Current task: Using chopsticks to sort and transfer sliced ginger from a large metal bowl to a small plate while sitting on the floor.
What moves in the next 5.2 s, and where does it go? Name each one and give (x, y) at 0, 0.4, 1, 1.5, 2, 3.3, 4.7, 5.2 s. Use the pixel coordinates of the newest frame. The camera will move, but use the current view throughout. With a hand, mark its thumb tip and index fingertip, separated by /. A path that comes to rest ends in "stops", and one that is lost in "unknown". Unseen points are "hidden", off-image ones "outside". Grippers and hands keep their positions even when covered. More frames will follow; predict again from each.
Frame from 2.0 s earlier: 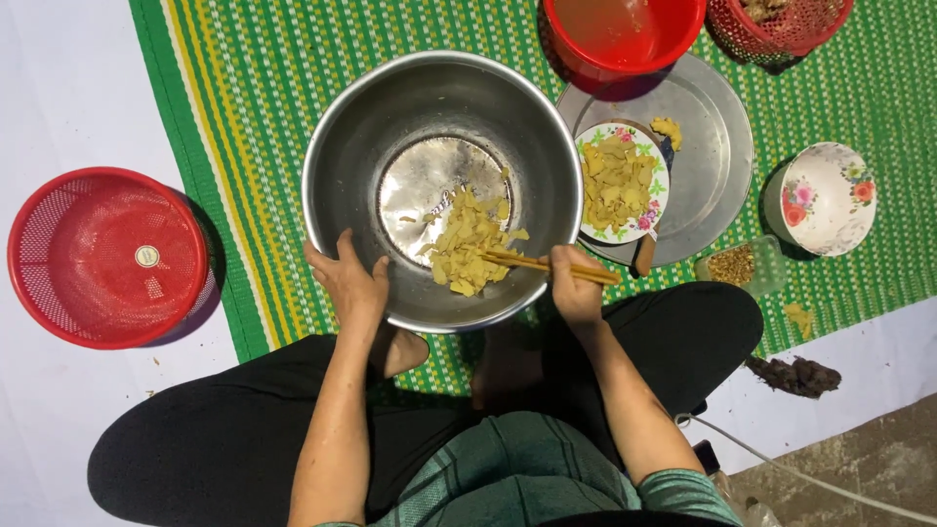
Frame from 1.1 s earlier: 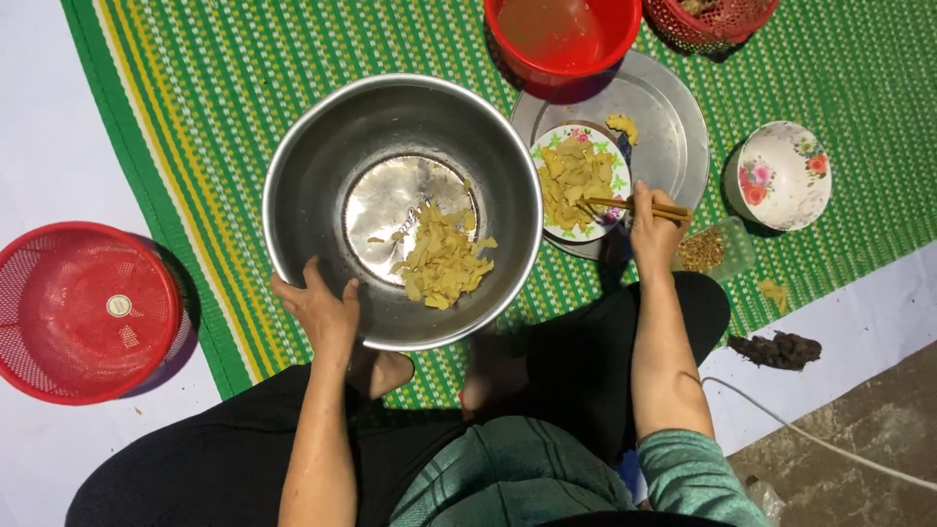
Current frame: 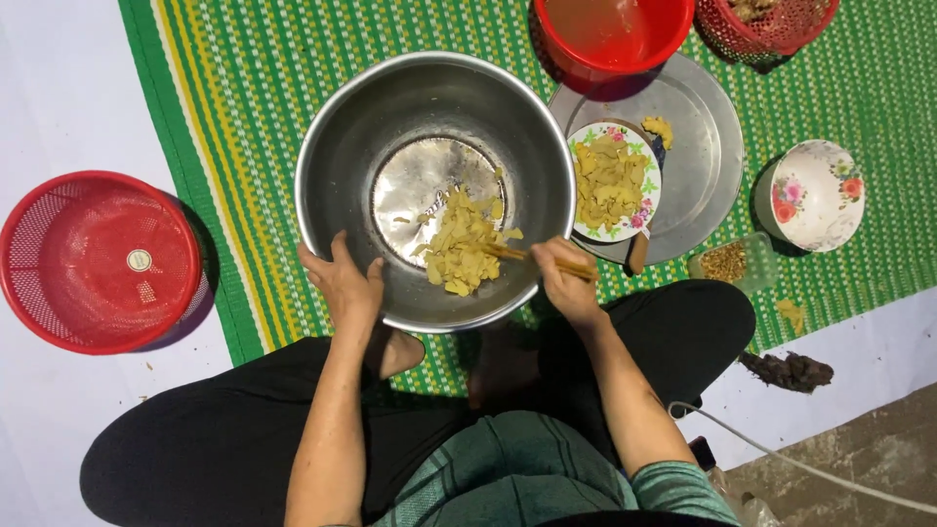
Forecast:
wooden chopstick: (537, 256) (613, 244) (681, 200) (506, 210) (502, 242) (528, 266) (675, 215) (553, 238)
wooden chopstick: (536, 261) (613, 249) (679, 204) (501, 216) (498, 250) (525, 272) (672, 221) (552, 244)
right hand: (529, 243)/(533, 265) (656, 221)/(616, 240) (699, 179)/(680, 197) (502, 199)/(496, 210) (481, 244)/(488, 247) (521, 259)/(520, 274) (714, 190)/(672, 209) (552, 221)/(544, 240)

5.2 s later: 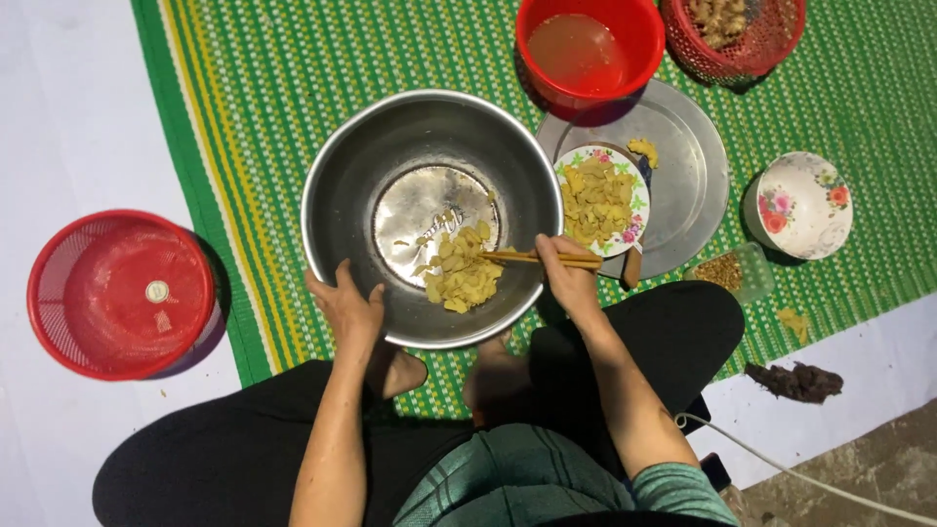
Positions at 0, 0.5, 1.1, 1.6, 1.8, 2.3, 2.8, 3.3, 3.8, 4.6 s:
wooden chopstick: (542, 255) (492, 249) (470, 249) (535, 237) (517, 263) (541, 261) (530, 261) (515, 257) (556, 252) (631, 202)
wooden chopstick: (542, 261) (489, 257) (469, 253) (532, 242) (514, 267) (539, 267) (530, 273) (512, 267) (556, 258) (627, 210)
left hand: (381, 289)/(346, 260) (390, 300)/(352, 269) (393, 295)/(350, 273) (387, 291)/(347, 276) (383, 290)/(346, 278) (384, 292)/(350, 281) stops
right hand: (540, 239)/(534, 258) (482, 251)/(483, 255) (458, 249)/(457, 247) (512, 229)/(511, 230) (506, 263)/(504, 264) (530, 257)/(525, 261) (524, 252)/(518, 266) (504, 250)/(503, 259) (591, 227)/(558, 248) (623, 193)/(625, 197)

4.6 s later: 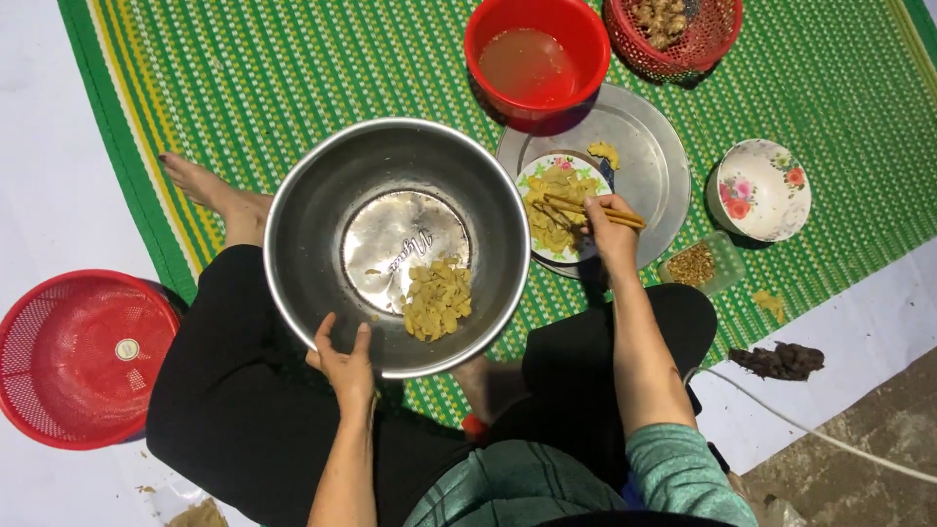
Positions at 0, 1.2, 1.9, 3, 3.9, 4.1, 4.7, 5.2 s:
large metal bowl: (397, 247) (390, 244) (388, 243) stops
wooden chopstick: (596, 208) (619, 247) (614, 242) (580, 257) (625, 230) (529, 277) (517, 271) (497, 293)
wooden chopstick: (593, 215) (618, 253) (613, 246) (579, 262) (623, 236) (528, 285) (516, 276) (492, 303)
right hand: (587, 200)/(590, 204) (664, 225)/(623, 240) (656, 219)/(620, 235) (627, 233)/(591, 253) (669, 208)/(634, 224) (527, 271)/(530, 275) (542, 245)/(518, 268) (485, 293)/(485, 296)

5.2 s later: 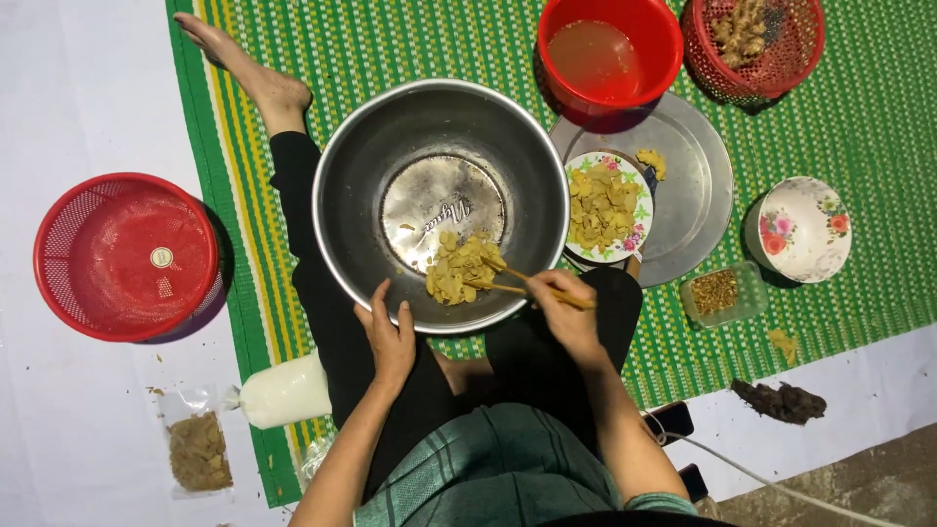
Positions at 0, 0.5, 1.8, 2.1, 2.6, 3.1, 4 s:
wooden chopstick: (542, 284) (563, 275) (672, 272) (532, 290) (496, 310) (517, 297) (540, 260)
wooden chopstick: (534, 293) (562, 281) (670, 278) (525, 299) (474, 322) (424, 304) (407, 280)
left hand: (405, 305)/(390, 282) (400, 306)/(390, 285) (394, 306)/(387, 286) (399, 305)/(389, 286) (487, 322)/(478, 288) (437, 311)/(447, 305) (420, 277)/(423, 269)
right hand: (529, 282)/(529, 285) (599, 257)/(570, 275) (718, 259)/(677, 272) (513, 291)/(516, 294) (483, 312)/(491, 313) (516, 301)/(519, 302) (550, 251)/(547, 258)

